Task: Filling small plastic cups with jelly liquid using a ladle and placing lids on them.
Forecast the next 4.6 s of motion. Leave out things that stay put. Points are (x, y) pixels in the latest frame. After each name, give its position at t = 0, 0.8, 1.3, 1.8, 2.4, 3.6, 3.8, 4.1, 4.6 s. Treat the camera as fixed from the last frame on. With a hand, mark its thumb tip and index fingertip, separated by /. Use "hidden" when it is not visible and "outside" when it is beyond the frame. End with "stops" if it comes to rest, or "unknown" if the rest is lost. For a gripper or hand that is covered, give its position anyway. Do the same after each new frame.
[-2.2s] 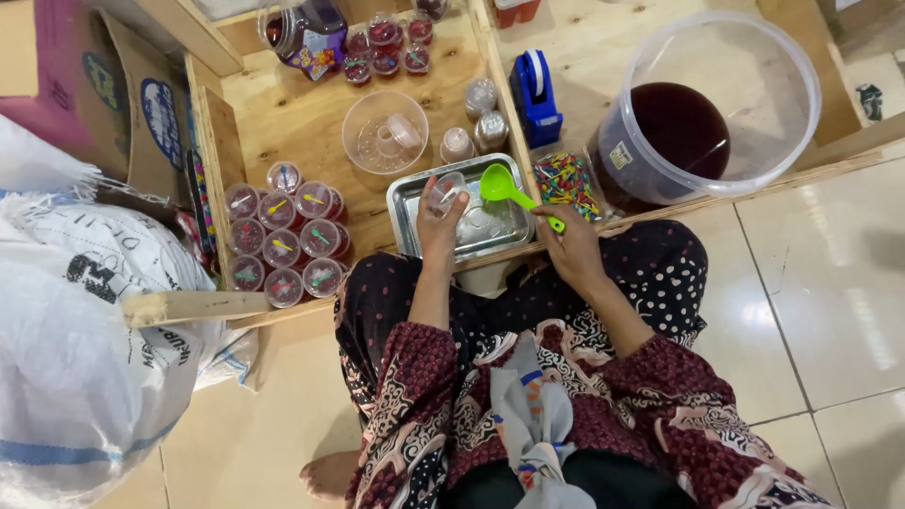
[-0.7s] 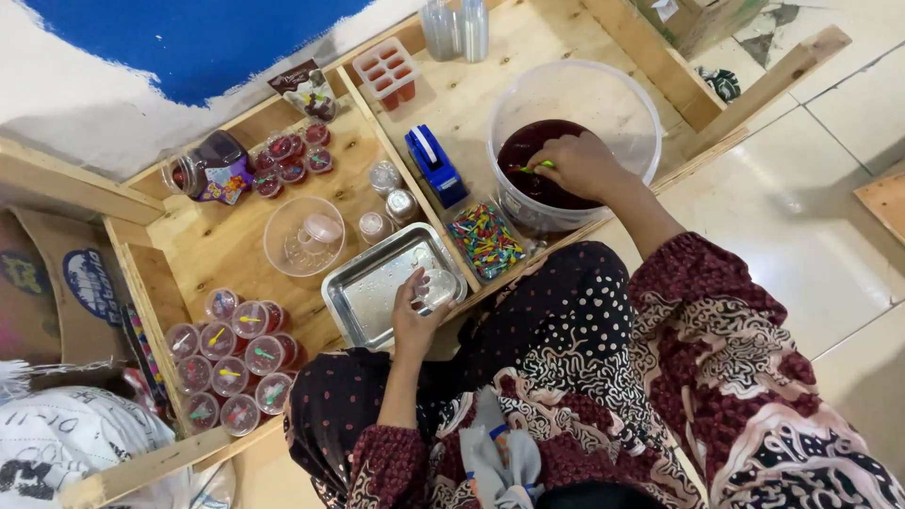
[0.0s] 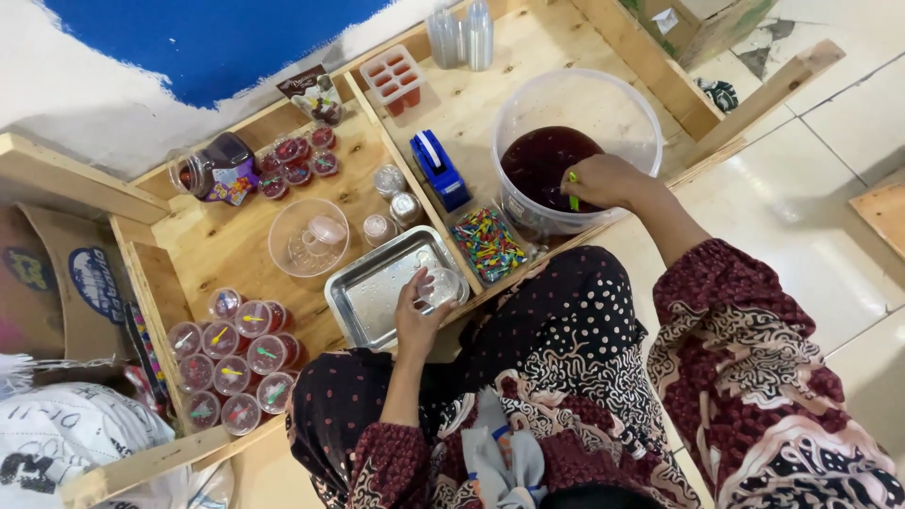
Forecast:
green plastic ladle: (573, 189) (592, 161) (615, 155) (615, 167) (605, 158) (591, 188) (592, 181) (596, 165) (608, 163)
small clear plastic cup: (438, 287) (463, 231) (538, 169) (543, 177) stops
left hand: (460, 305)/(424, 270) (490, 246)/(444, 207) (563, 180)/(520, 148) (565, 184)/(527, 158) (566, 188)/(527, 158) stops
right hand: (562, 187)/(572, 191) (591, 169)/(597, 163) (656, 146)/(642, 152) (667, 182)/(651, 181) (624, 173)/(621, 169) (621, 234)/(618, 226) (617, 238)/(615, 224) (610, 172)/(612, 168) (635, 153)/(633, 156)

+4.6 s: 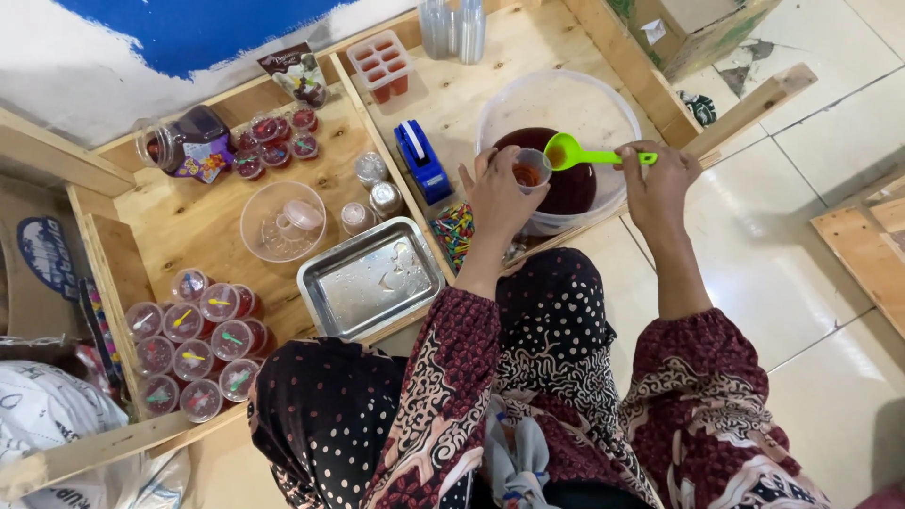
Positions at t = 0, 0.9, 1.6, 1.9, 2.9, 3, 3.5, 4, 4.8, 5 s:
green plastic ladle: (595, 157) (595, 155) (606, 152) (612, 154) (578, 173) (585, 169) (610, 158) (592, 166) (601, 159) (605, 153)
right hand: (622, 149)/(620, 151) (604, 184)/(607, 178) (649, 145)/(638, 147) (656, 167)/(645, 163) (588, 171)/(594, 165) (603, 163)/(606, 160) (660, 172)/(648, 169) (606, 224)/(609, 207) (633, 157)/(629, 159) (653, 169)/(643, 166)

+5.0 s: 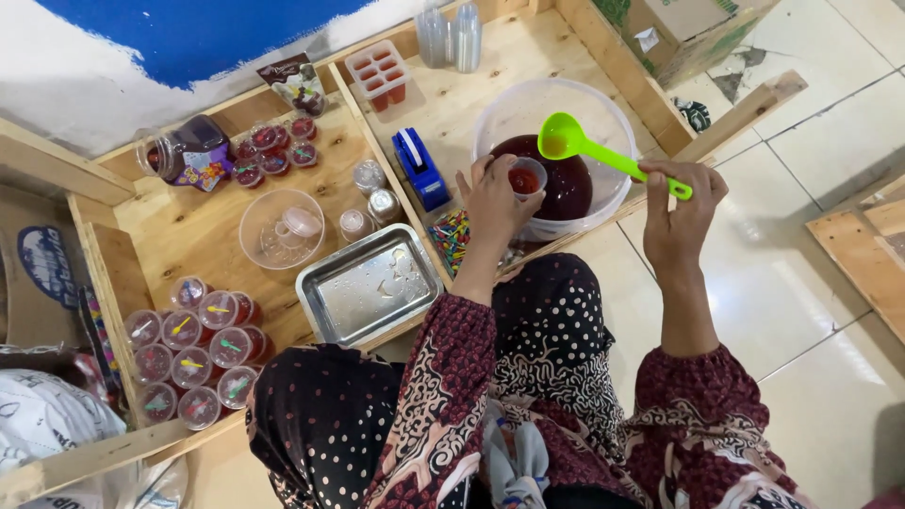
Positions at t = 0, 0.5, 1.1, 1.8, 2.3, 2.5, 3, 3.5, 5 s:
green plastic ladle: (604, 154) (585, 168) (584, 172) (598, 166) (588, 180) (579, 189) (577, 174) (609, 162) (609, 194)
right hand: (651, 170)/(642, 167) (599, 222)/(604, 204) (603, 164)/(606, 162) (648, 195)/(636, 186) (612, 246)/(614, 226) (601, 263)/(602, 239) (584, 177)/(589, 171) (643, 158)/(638, 160) (614, 246)/(617, 230)

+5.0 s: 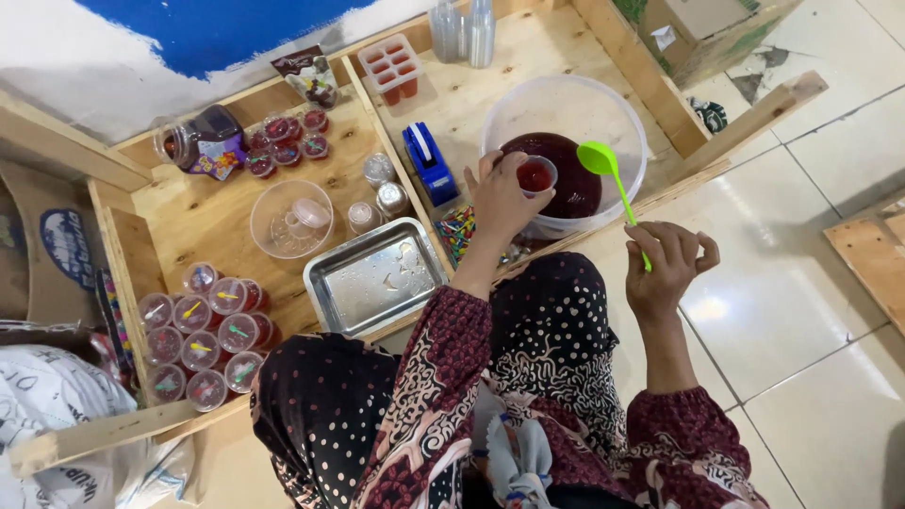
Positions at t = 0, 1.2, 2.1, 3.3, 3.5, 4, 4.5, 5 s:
green plastic ladle: (619, 189) (495, 252) (375, 288) (330, 289) stops
small clear plastic cup: (534, 175) (364, 262) (378, 279) (367, 283) stops
small clear plastic lid: hidden hidden hidden (329, 226) (324, 210) (300, 213) (315, 225) (358, 271)
left hand: (553, 189)/(524, 158) (388, 274)/(353, 244) (387, 295)/(367, 267) (260, 258)/(270, 249) (239, 261)/(262, 252) (252, 255)/(256, 247) (295, 246)/(302, 238) (355, 264)/(350, 261)
right hand: (622, 242)/(626, 226) (581, 254)/(566, 254) (429, 329)/(429, 308) (331, 234)/(326, 221) (313, 226)/(305, 213) (309, 212)/(294, 198) (332, 222)/(329, 202) (358, 295)/(330, 250)

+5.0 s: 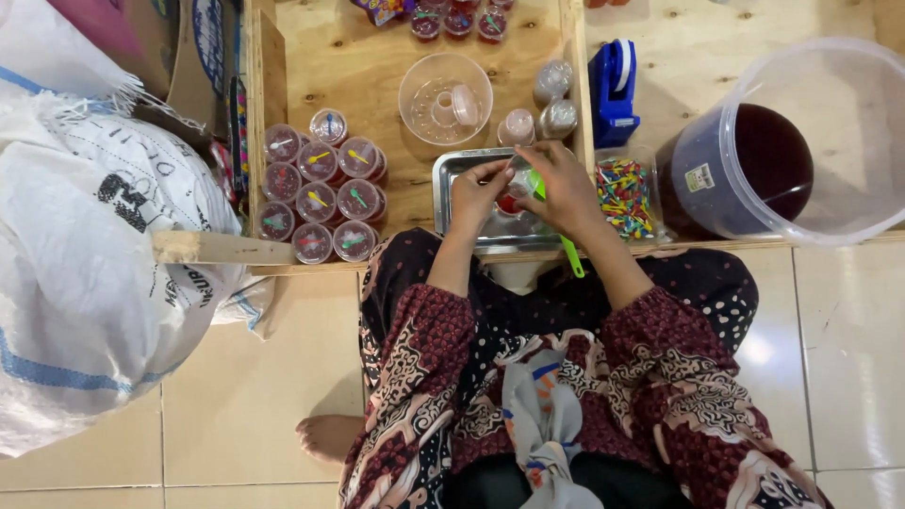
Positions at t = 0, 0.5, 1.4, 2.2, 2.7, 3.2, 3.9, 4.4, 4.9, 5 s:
small clear plastic lid: (519, 181) (517, 198) (510, 197) stops
left hand: (514, 172)/(506, 165) (496, 193)/(488, 185) (497, 200)/(497, 194) (498, 191)/(501, 184) (499, 201)/(500, 182) (502, 196)/(503, 187) (500, 204)/(494, 189) (502, 209)/(498, 196) (497, 196)/(499, 184) (498, 200)/(499, 183)
right hand: (514, 207)/(513, 149) (526, 221)/(521, 178) (521, 222)/(511, 181) (514, 220)/(524, 183) (527, 221)/(512, 185) (523, 220)/(518, 190) (526, 223)/(517, 179) (528, 223)/(507, 185) (514, 224)/(516, 182) (514, 223)/(517, 180)

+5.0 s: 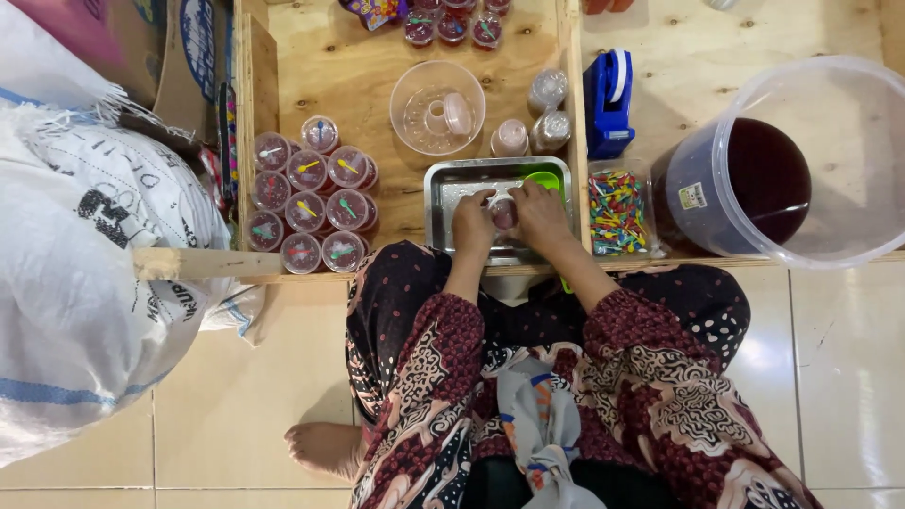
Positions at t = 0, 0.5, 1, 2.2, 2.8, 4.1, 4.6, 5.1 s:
right hand: (508, 234)/(511, 191) (516, 235)/(505, 197) (512, 226)/(514, 195) (512, 221)/(510, 190) (517, 231)/(499, 188) (512, 208)/(511, 191) (512, 225)/(511, 182) (516, 227)/(501, 191)

